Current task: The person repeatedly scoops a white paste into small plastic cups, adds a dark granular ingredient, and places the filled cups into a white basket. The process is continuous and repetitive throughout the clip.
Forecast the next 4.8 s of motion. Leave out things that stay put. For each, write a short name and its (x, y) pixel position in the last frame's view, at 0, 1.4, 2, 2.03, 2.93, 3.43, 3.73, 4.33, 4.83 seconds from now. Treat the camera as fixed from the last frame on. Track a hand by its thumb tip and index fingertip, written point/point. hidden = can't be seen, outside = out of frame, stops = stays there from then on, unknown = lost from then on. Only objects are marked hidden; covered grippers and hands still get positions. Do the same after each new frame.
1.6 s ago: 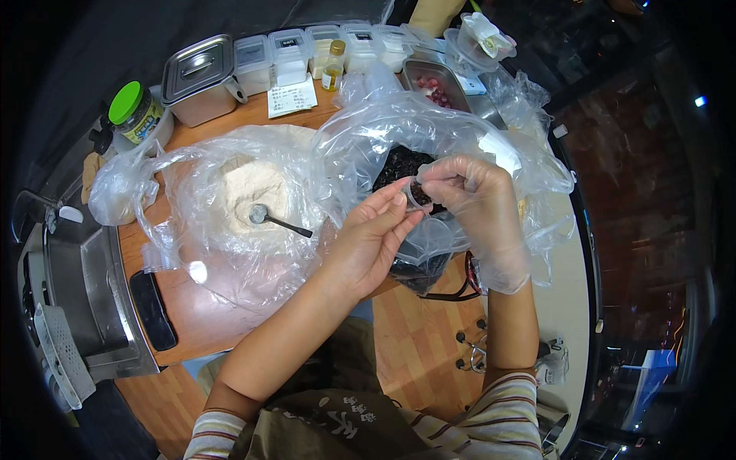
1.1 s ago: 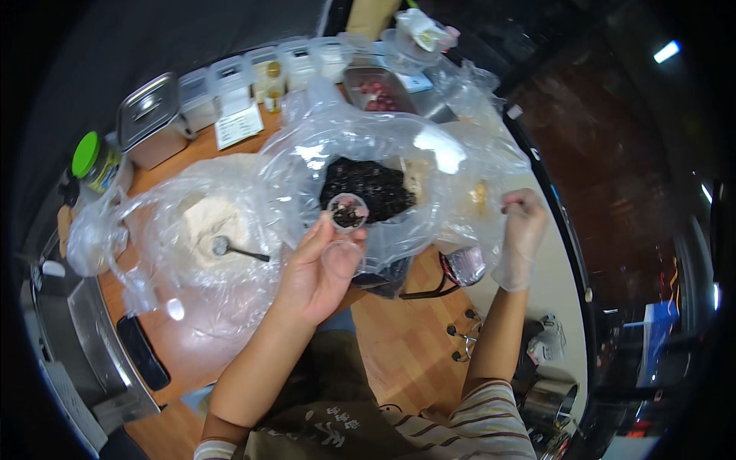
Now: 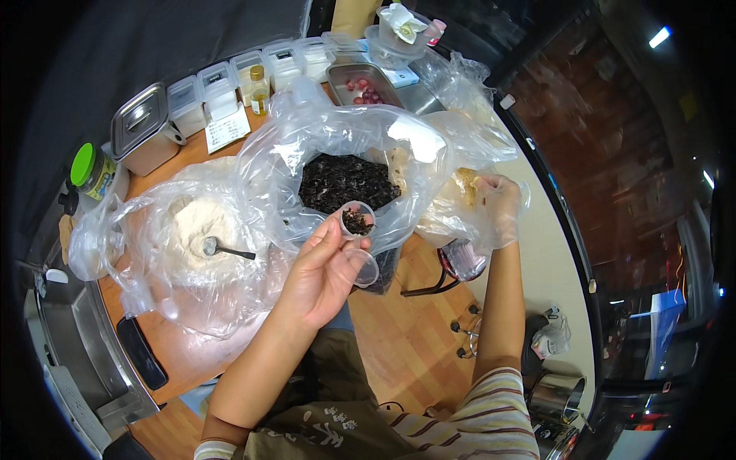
small clear plastic cup with hinged lid: (357, 220) (250, 240) (174, 329) (173, 330) (140, 377) (152, 384) (154, 383) (158, 375) (169, 363)
left hand: (331, 222)/(353, 207) (221, 254)/(252, 221) (178, 340)/(176, 307) (175, 343)/(172, 312) (137, 381)/(134, 359) (160, 389)/(148, 366) (157, 390)/(150, 361) (154, 380)/(145, 354) (164, 369)/(158, 344)
right hand: (479, 183)/(480, 185) (281, 304)/(241, 219) (171, 341)/(173, 317) (170, 341)/(172, 317) (140, 377)/(130, 364) (157, 383)/(139, 377) (156, 381)/(145, 371) (157, 373)/(154, 358) (168, 361)/(167, 348)

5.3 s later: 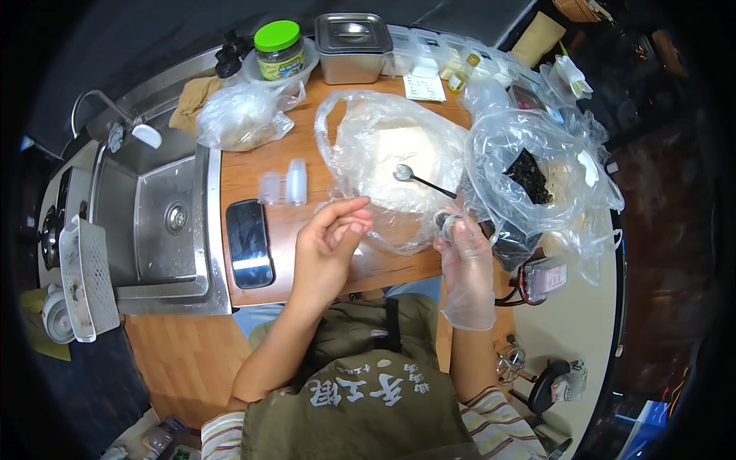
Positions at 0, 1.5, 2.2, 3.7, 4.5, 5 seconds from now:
small clear plastic cup with hinged lid: (339, 188) (339, 188) (339, 188) (331, 238) (383, 211) (389, 189)
black-handled spoon: (424, 182) (424, 182) (424, 182) (424, 182) (418, 181) (438, 172)
left hand: (361, 226)/(364, 201) (211, 257)/(198, 240) (244, 217)/(243, 210) (318, 238)/(332, 225) (370, 208)/(382, 196) (377, 171)/(390, 172)
right hand: (459, 221)/(445, 209) (400, 264)/(393, 236) (345, 236)/(342, 222) (386, 254)/(388, 242) (436, 189)/(436, 195) (464, 191)/(462, 190)

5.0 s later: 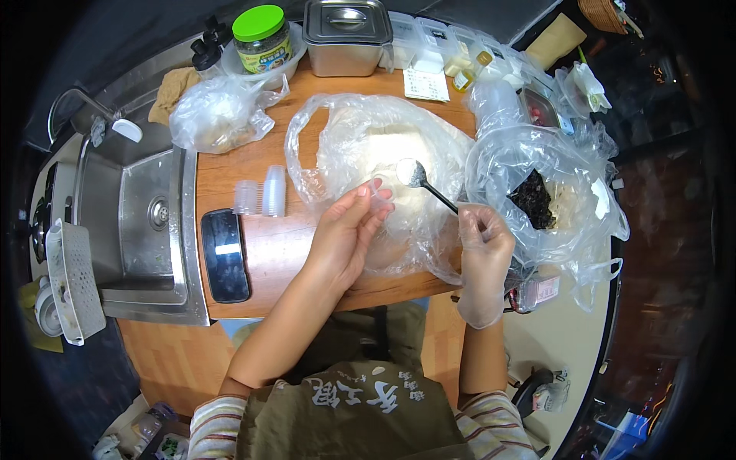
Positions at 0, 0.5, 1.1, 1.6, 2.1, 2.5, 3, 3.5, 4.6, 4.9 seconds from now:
small clear plastic cup with hinged lid: (377, 201) (379, 191) (455, 230) (523, 207) (520, 210) (521, 213) (502, 216) (508, 213) (505, 212) (532, 237)
black-handled spoon: (434, 191) (434, 181) (415, 198) stops
left hand: (363, 187)/(379, 185) (360, 189)/(380, 182) (452, 222)/(465, 214) (530, 203)/(536, 200) (524, 207)/(526, 203) (524, 209)/(528, 201) (509, 217)/(510, 202) (509, 211)/(514, 201) (515, 213)/(518, 201) (545, 235)/(546, 221)
right hand: (460, 215)/(459, 213) (453, 211)/(459, 204) (521, 209)/(525, 196) (543, 206)/(544, 192) (549, 206)/(554, 197) (553, 215)/(556, 199) (520, 208)/(522, 200) (540, 218)/(541, 209) (605, 248)/(606, 240) (576, 236)/(574, 235)

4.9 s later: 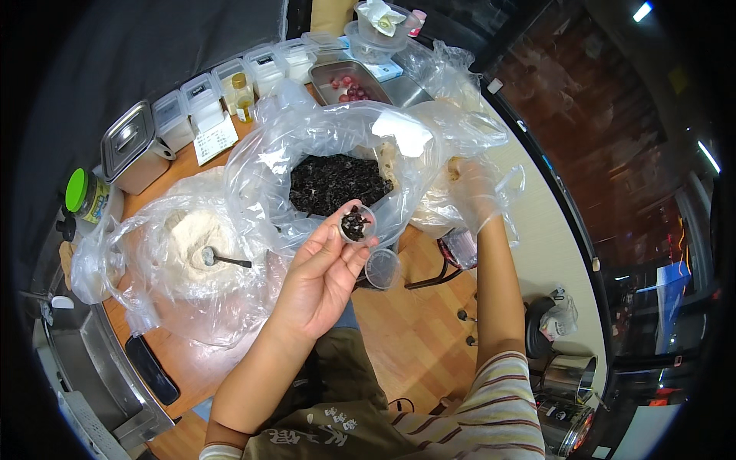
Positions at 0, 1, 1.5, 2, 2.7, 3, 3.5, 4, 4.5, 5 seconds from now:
small clear plastic cup with hinged lid: (357, 224) (374, 229) (357, 229) (280, 277) (166, 373) (165, 399) (183, 399) (170, 400) (185, 398) (225, 359)
left hand: (334, 228)/(350, 203) (351, 230)/(368, 212) (331, 238)/(350, 214) (255, 284)/(278, 251) (154, 386)/(163, 346) (158, 404)/(161, 368) (173, 402)/(171, 374) (182, 412)/(159, 386) (186, 406)/(182, 381) (211, 372)/(222, 334)
right hand: (455, 173)/(455, 172) (477, 166)/(475, 164) (374, 228)/(364, 215) (267, 287)/(243, 276) (209, 403)/(151, 355) (196, 433)/(152, 382) (188, 401)/(176, 388) (180, 410)/(162, 388) (183, 402)/(169, 387) (235, 400)/(233, 383)

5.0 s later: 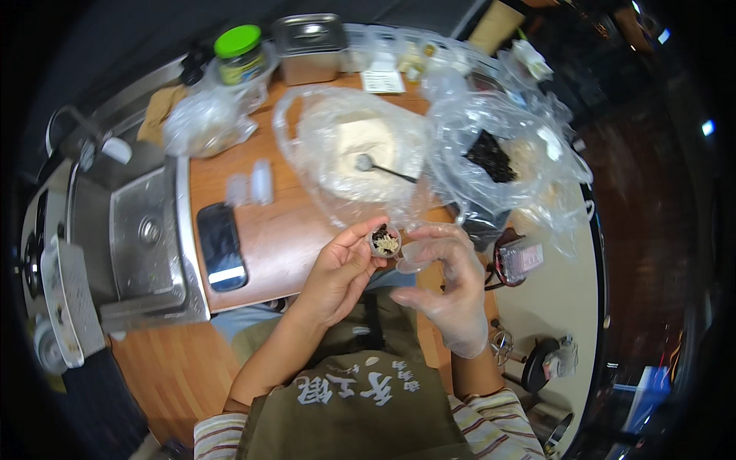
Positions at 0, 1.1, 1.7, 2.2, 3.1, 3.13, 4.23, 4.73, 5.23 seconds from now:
small clear plastic cup with hinged lid: (384, 242) (544, 220) (551, 216) (523, 215) (304, 251) (295, 252) (65, 333) hidden hidden
left hand: (371, 246)/(383, 221) (543, 209)/(541, 212) (544, 206)/(544, 205) (515, 207)/(519, 199) (280, 248)/(307, 218) (270, 250)/(295, 221) (71, 321)/(65, 320) (147, 246)/(142, 231) (264, 209)/(266, 160)
right hand: (404, 274)/(421, 251) (548, 198)/(549, 198) (571, 205)/(573, 202) (542, 215)/(543, 209) (304, 247)/(300, 213) (293, 249)/(289, 217) (208, 288)/(212, 258) (278, 199)/(272, 187) (286, 185)/(282, 179)

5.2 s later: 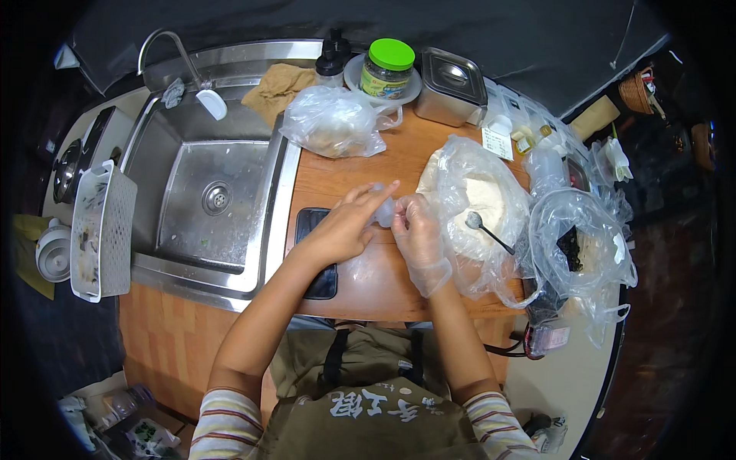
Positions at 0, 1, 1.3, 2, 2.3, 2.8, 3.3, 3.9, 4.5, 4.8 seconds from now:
small clear plastic cup with hinged lid: hidden (444, 278) (464, 265) (465, 235) (477, 225) (460, 230) (450, 231) (469, 222) (481, 219) (500, 217)
black-handled spoon: (490, 233) (490, 231) (497, 230) (504, 230) (514, 234) (507, 231) (495, 230) (515, 229) (521, 233) (521, 233)
stack of clear plastic cups with lids: (382, 208) (372, 193) stops
left hand: (374, 232)/(394, 187) (434, 288)/(441, 263) (457, 271)/(459, 253) (461, 237)/(462, 224) (474, 227)/(471, 217) (452, 231)/(455, 219) (444, 232)/(448, 220) (466, 226)/(464, 214) (475, 221)/(478, 210) (486, 220)/(484, 206)
right hand: (400, 215)/(400, 210) (507, 246)/(514, 244) (501, 241)/(501, 243) (517, 244)/(512, 249) (524, 255)/(533, 257) (517, 248)/(517, 247) (501, 245)/(497, 247) (520, 247)/(518, 249) (505, 238)/(516, 227) (493, 229)/(511, 215)

